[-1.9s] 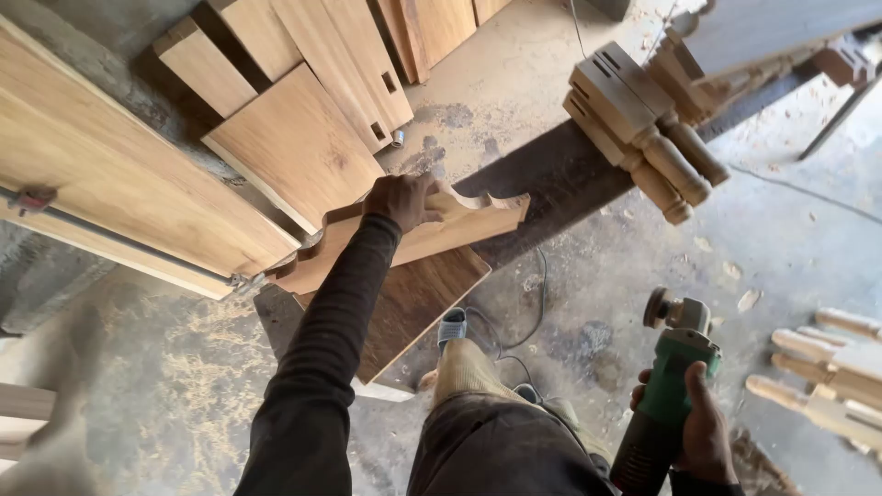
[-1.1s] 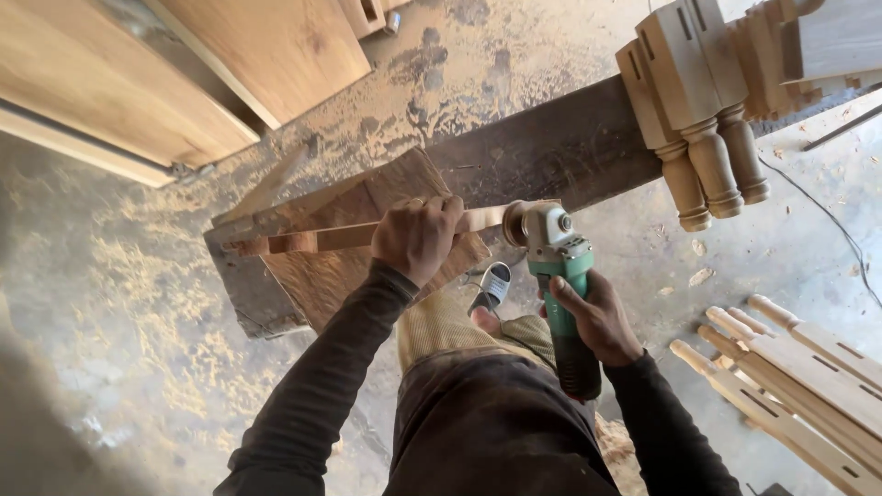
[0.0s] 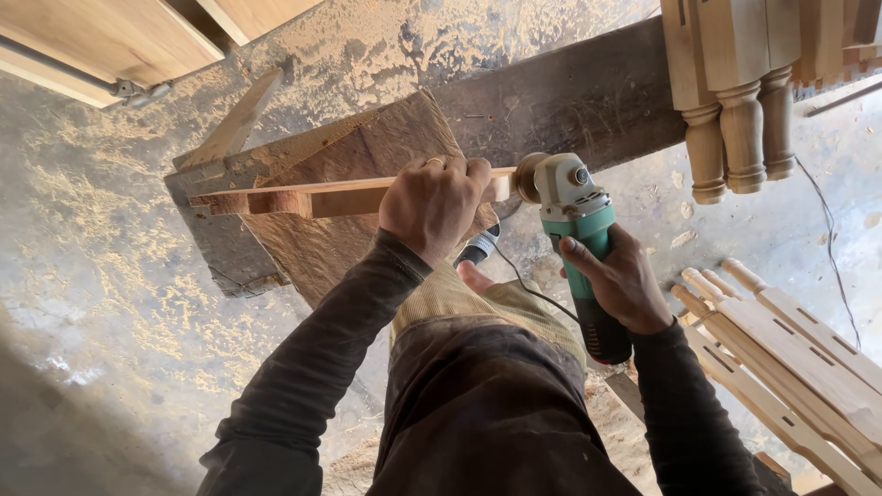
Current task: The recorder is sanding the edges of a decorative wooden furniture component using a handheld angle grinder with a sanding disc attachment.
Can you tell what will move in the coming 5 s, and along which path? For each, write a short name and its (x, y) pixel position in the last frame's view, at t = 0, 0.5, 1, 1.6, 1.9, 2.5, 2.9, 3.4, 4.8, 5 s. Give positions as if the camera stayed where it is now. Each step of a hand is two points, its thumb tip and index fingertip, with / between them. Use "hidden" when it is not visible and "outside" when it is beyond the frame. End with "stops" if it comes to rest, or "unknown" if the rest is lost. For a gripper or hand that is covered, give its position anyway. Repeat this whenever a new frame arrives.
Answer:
green angle grinder with sanding disc: (583, 252) (595, 260) (586, 242) (584, 241) (587, 242) (599, 243) (589, 243) stops
left hand: (482, 187)/(466, 177) (480, 180)/(467, 175) (482, 184)/(470, 172) (484, 182)/(474, 172) (487, 180)/(474, 172) (490, 184)/(476, 170) stops
right hand: (564, 242)/(569, 240) (569, 254)/(590, 241) (574, 227)/(573, 230) (572, 227)/(575, 232) (565, 229)/(576, 233) (567, 239)/(605, 234) (562, 233)/(585, 228) (573, 239)/(581, 241) (564, 242)/(578, 239) (559, 243)/(591, 231)

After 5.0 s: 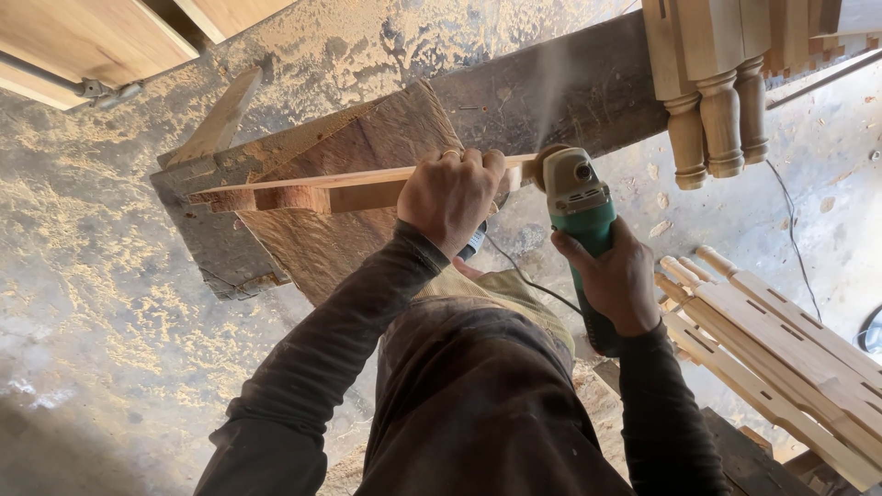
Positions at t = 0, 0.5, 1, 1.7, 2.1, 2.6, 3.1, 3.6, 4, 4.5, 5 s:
green angle grinder with sanding disc: (586, 242) (586, 240) (587, 239) (583, 248) (581, 243) (596, 243) (588, 237) (586, 237) (580, 233) (592, 232) (622, 267)
left hand: (493, 181)/(479, 168) (495, 184)/(479, 166) (494, 172)/(480, 166) (496, 176)/(482, 166) (494, 186)/(482, 164) (495, 173)/(481, 162) (495, 170)/(480, 160) (489, 171)/(478, 165) (492, 191)/(480, 165) (492, 175)/(484, 156) (465, 164)/(498, 139)
right hand: (557, 239)/(585, 227) (567, 232)/(576, 231) (558, 234)/(583, 225) (577, 239)/(573, 242) (563, 238)/(571, 235) (566, 239)/(595, 231) (560, 231)/(585, 223) (582, 228)/(574, 232) (572, 224)/(570, 226) (561, 231)/(597, 223) (618, 248)/(609, 251)

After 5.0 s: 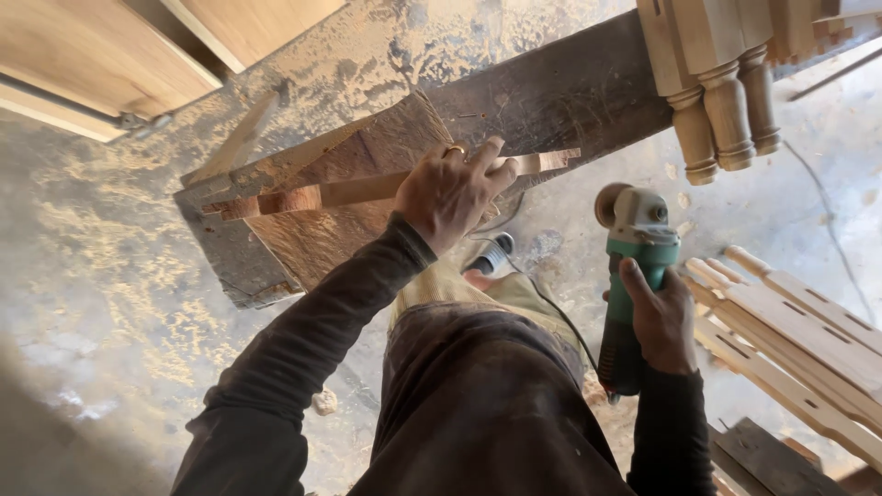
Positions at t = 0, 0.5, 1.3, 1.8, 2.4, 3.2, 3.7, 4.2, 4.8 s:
green angle grinder with sanding disc: (634, 282) (635, 297) (611, 255) (597, 257) (600, 253) (562, 218) (543, 204) (545, 203) (561, 206)
scalloped decorative wooden board: (391, 186) (371, 159) (349, 119) (356, 95) (352, 91) (352, 112) (351, 116) (352, 108) (346, 110)
left hand: (473, 179)/(503, 155) (412, 158)/(424, 133) (383, 129)/(362, 92) (395, 94)/(361, 55) (389, 59)/(345, 19) (407, 139)/(380, 112) (419, 141)/(400, 115) (427, 140)/(409, 109) (426, 140)/(408, 109)
right hand: (627, 262)/(623, 266) (629, 281)/(620, 286) (607, 246)/(594, 248) (586, 251)/(581, 251) (586, 247)/(586, 247) (560, 207)/(547, 212) (538, 194)/(527, 199) (535, 194)/(528, 199) (556, 191)/(547, 201)

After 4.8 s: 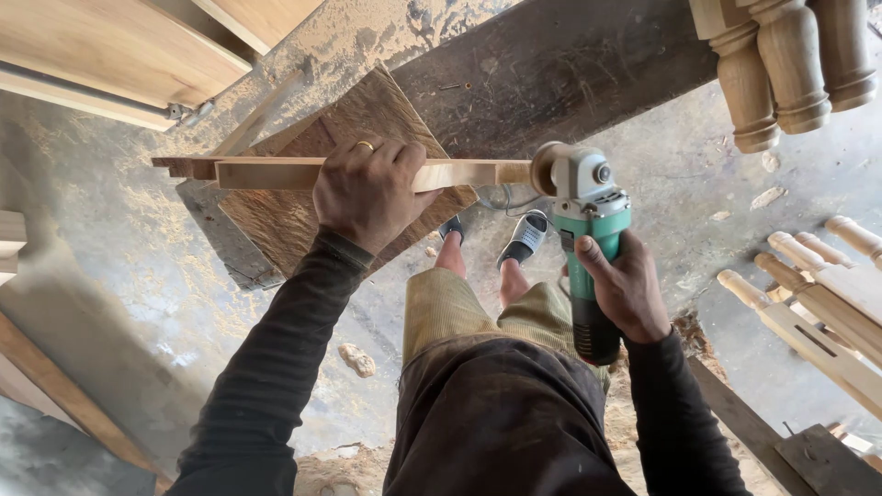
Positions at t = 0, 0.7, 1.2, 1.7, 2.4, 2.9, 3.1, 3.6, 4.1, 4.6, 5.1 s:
green angle grinder with sanding disc: (590, 248) (569, 243) (583, 247) (578, 247) (572, 245) (596, 250) (580, 257) (568, 253) (572, 253) (583, 253) (569, 247)
right hand: (580, 239)/(578, 236) (556, 236)/(558, 231) (552, 240)/(584, 231) (572, 236)/(566, 238) (557, 233)/(561, 230) (564, 239)/(600, 230) (575, 247)/(569, 246) (563, 247)/(558, 244) (556, 247)/(564, 240) (572, 246)/(573, 244) (565, 242)/(558, 241)

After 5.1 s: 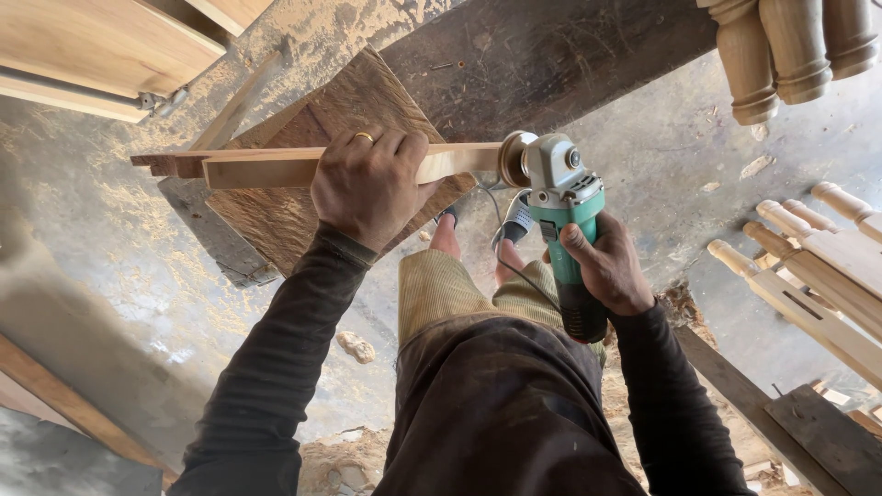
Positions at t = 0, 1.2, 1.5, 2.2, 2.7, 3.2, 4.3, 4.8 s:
green angle grinder with sanding disc: (569, 233) (568, 231) (568, 228) (574, 229) (568, 223) (576, 224) (573, 218) (599, 235)
right hand: (567, 229)/(555, 226) (563, 226)/(555, 224) (559, 223)/(557, 219) (568, 222)/(563, 219) (560, 218)/(556, 214) (549, 219)/(572, 206) (558, 210)/(561, 208) (575, 224)/(596, 213)

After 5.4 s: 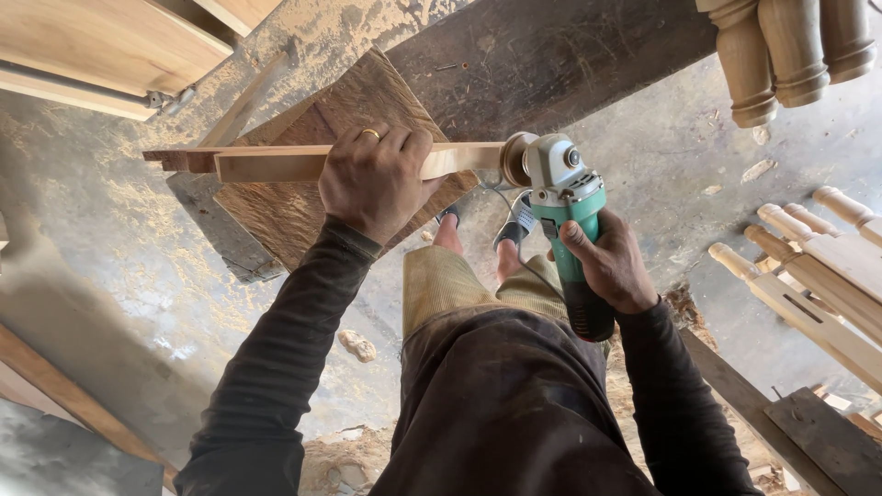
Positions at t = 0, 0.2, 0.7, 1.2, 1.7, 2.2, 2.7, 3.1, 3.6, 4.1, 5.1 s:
green angle grinder with sanding disc: (572, 231) (572, 231) (596, 232) (596, 232) (602, 232) (602, 237) (597, 235) (593, 235) (595, 234) (600, 230) (566, 220)
right hand: (564, 226)/(562, 224) (561, 224)/(565, 223) (570, 227)/(600, 214) (569, 224)/(595, 209) (582, 220)/(598, 215) (579, 224)/(603, 221) (577, 220)/(593, 220) (573, 224)/(589, 220) (571, 219)/(589, 216) (580, 216)/(592, 217) (560, 213)/(557, 211)

